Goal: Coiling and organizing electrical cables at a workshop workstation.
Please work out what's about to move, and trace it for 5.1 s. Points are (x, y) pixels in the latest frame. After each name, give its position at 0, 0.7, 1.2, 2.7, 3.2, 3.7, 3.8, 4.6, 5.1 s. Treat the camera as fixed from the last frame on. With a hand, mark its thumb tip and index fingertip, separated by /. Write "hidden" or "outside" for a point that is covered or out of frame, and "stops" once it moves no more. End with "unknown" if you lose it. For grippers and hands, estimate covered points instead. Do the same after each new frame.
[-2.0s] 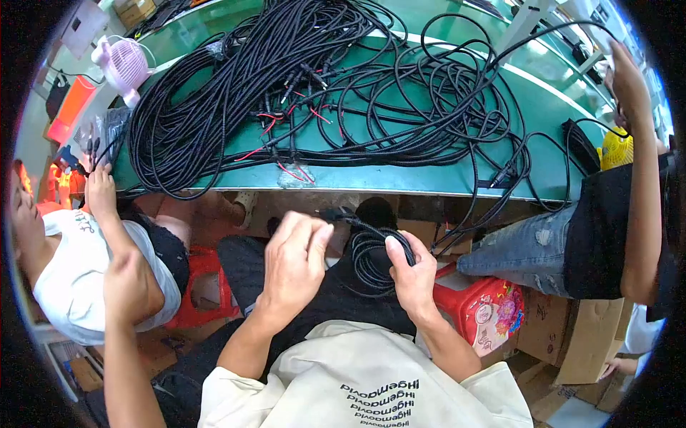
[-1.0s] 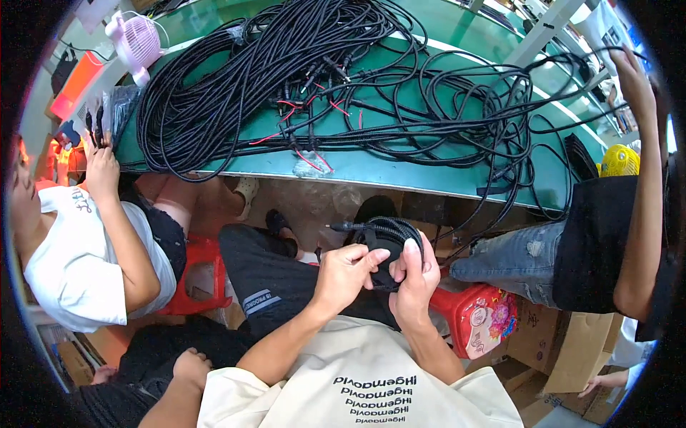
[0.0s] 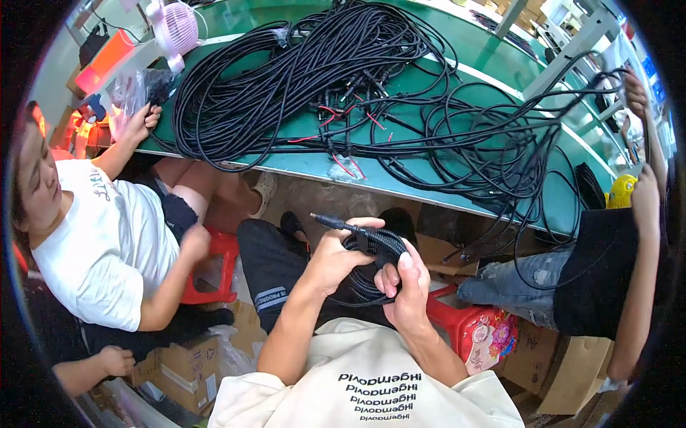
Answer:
coiled black corrugated cable with strap: (373, 263) (371, 307) (382, 306) (435, 271) (412, 305) (489, 207) (479, 208) (447, 233) (449, 232)
left hand: (376, 257)/(380, 229) (377, 288)/(378, 274) (394, 276)/(393, 260) (440, 255)/(437, 247) (431, 272)/(427, 270) (498, 243)/(499, 226) (492, 219)/(478, 221) (452, 240)/(437, 264) (449, 234)/(439, 255)
right hand: (404, 256)/(390, 239) (381, 280)/(377, 287) (385, 293)/(390, 293) (415, 283)/(432, 261) (398, 290)/(392, 292) (460, 231)/(464, 223) (464, 228)/(471, 223) (444, 256)/(442, 255) (455, 223)/(447, 239)

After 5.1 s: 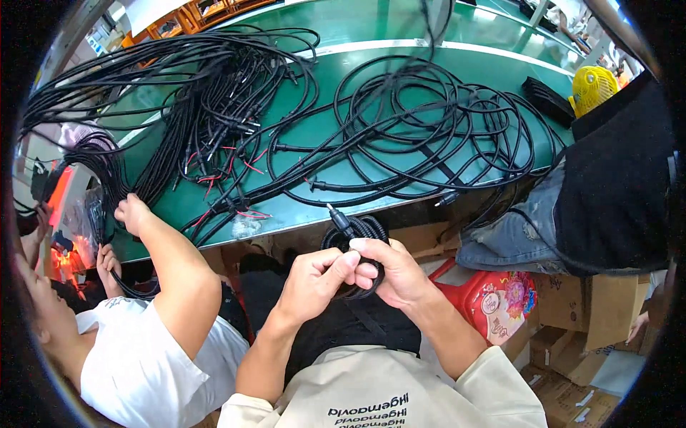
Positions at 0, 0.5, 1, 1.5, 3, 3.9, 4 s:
coiled black corrugated cable with strap: (356, 253) (342, 266) (346, 274) (338, 274) (388, 246) (412, 106) (411, 114)
left hand: (353, 256)/(355, 279) (331, 248)/(332, 232) (336, 264)/(348, 259) (343, 270)/(350, 262) (353, 241)/(344, 232) outside outside
right hand: (359, 240)/(357, 261) (361, 249)/(370, 259) (368, 250)/(365, 263) (353, 247)/(352, 260) (408, 215)/(342, 232) outside/(448, 28) outside/(445, 36)

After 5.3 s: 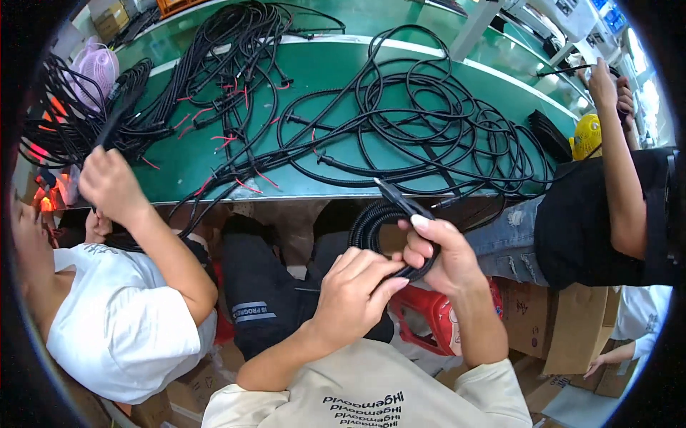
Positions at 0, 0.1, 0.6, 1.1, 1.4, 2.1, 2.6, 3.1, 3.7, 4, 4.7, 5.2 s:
coiled black corrugated cable with strap: (392, 238) (386, 239) (397, 227) (408, 235) (415, 217) (369, 175) (392, 31) outside stops
left hand: (398, 283)/(397, 268) (395, 285)/(392, 273) (384, 255)/(379, 230) (391, 196)/(381, 176) (395, 107)/(435, 143) (324, 103)/(350, 123) (304, 135)/(303, 130) (305, 145)/(304, 140) (301, 144)/(301, 140) (312, 123)/(308, 125) (366, 32)/(357, 27) outside
right hand: (419, 218)/(408, 228) (420, 219)/(404, 236) (435, 218)/(417, 229) (452, 205)/(435, 228) (459, 155)/(441, 198) (410, 114)/(376, 146) (425, 18)/(411, 38) (410, 39)/(419, 44) (467, 99)/(470, 104) (468, 94)/(468, 98) (472, 109)/(473, 113) (472, 108)/(473, 112)

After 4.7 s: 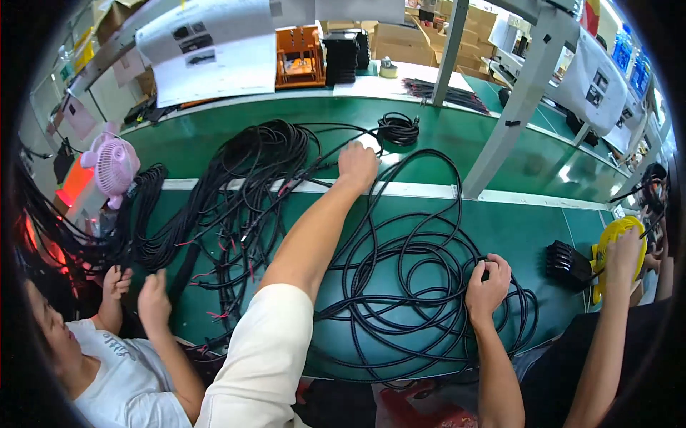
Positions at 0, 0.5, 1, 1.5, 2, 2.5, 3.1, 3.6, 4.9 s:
long loose black corrugated cable: (405, 278) (405, 278) (405, 278) (405, 278) (405, 278) (405, 278) (405, 278) (373, 326) (377, 360)
left hand: (375, 163)/(366, 156) (383, 124)/(377, 126) (311, 150)/(306, 147) (326, 149)/(321, 153) outside (288, 194)/(286, 189) (355, 232)/(344, 229) (360, 235)/(352, 233) (354, 128)/(355, 92)
right hand: (482, 263)/(484, 267) (482, 262)/(483, 266) (482, 263)/(483, 266) (484, 259)/(485, 261) (482, 256)/(482, 259) (478, 254)/(482, 254) (481, 328)/(485, 322) (492, 322)/(491, 319) (283, 268)/(315, 206)

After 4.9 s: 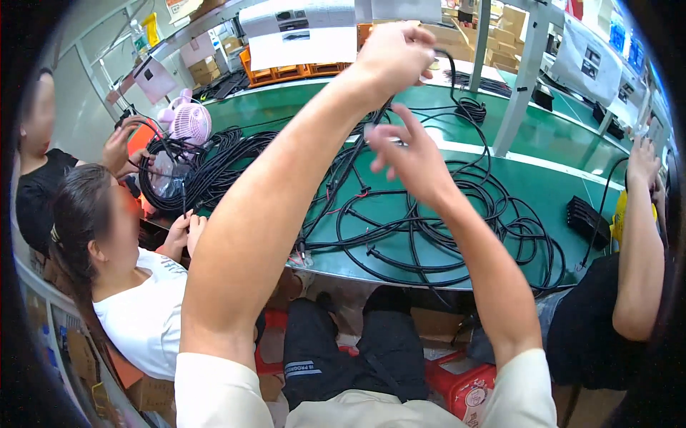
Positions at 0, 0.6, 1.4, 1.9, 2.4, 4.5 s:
long loose black corrugated cable: (445, 182) (433, 216) (441, 216) (443, 216) (435, 221) (610, 157)
left hand: (423, 56)/(421, 43) (384, 199)/(385, 198) (360, 222)/(356, 213) (373, 214)/(375, 204) (358, 190)/(353, 190) (72, 329)/(94, 197)
right hand: (378, 137)/(395, 117) (483, 209)/(491, 202) (523, 223)/(527, 216) (436, 363)/(437, 360) (431, 350)/(438, 342) outside

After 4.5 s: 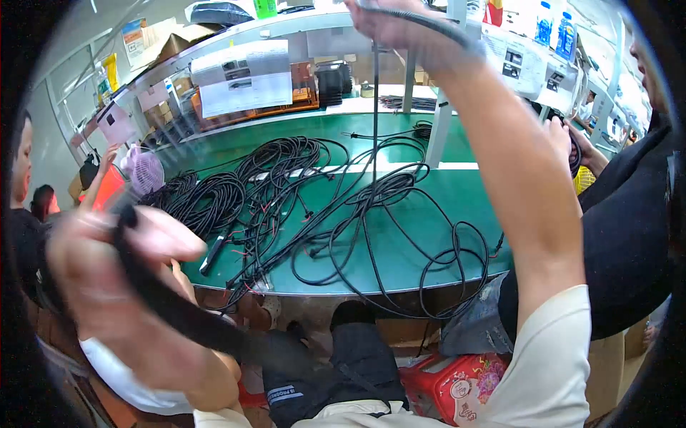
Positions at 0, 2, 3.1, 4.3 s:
long loose black corrugated cable: (375, 139) (374, 133) (388, 170) (332, 220)
left hand: (102, 283)/(120, 209) outside (394, 386)/(410, 387) (329, 340)/(342, 334)
right hand: outside/(347, 8) (383, 102)/(394, 108) outside (317, 10)/(301, 28)

